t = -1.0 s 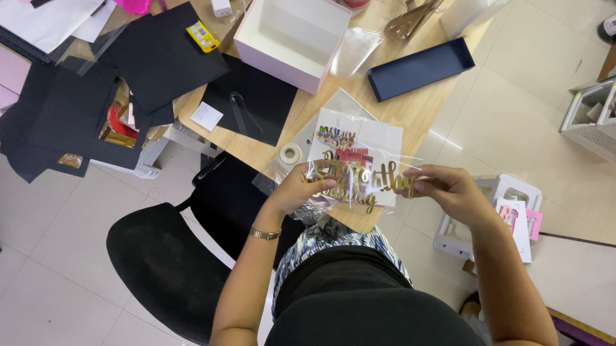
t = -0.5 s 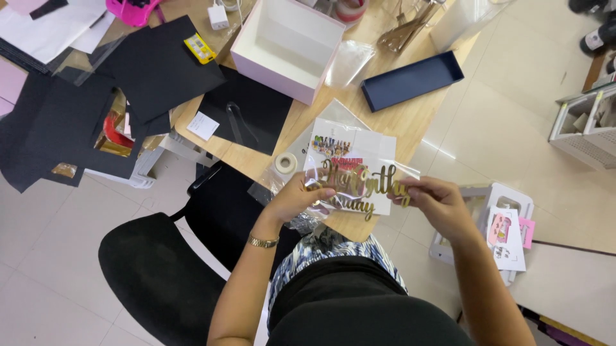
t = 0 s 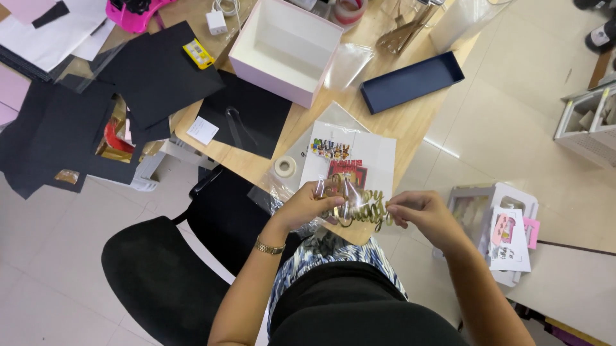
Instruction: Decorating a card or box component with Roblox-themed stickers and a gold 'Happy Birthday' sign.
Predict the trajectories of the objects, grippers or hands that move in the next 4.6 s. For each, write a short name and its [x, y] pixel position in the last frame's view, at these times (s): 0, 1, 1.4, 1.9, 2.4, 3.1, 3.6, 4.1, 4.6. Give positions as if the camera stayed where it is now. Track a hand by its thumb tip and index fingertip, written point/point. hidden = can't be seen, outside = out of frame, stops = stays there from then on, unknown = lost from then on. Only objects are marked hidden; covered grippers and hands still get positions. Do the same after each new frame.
gold Happy Birthday sign on clear plastic: [354, 204] [348, 205] [341, 185] [363, 200] [354, 156] [344, 169] [342, 155] [343, 146] [343, 146]
white tape roll: [285, 166] [285, 166] [285, 166] [285, 166] [285, 166] [285, 166] [285, 166] [280, 164] [315, 169]
left hand: [348, 202]/[347, 189] [341, 204]/[340, 199] [328, 188]/[333, 186] [355, 191]/[351, 152] [337, 162]/[337, 157] [322, 184]/[319, 186] [302, 176]/[278, 151] [291, 168]/[278, 148] [325, 177]/[321, 144]
right hand: [389, 210]/[385, 209] [383, 208]/[381, 205] [410, 199]/[391, 175] [388, 198]/[387, 192] [377, 167]/[377, 161] [359, 189]/[362, 192] [350, 171]/[350, 170] [321, 168]/[323, 159] [324, 166]/[322, 153]

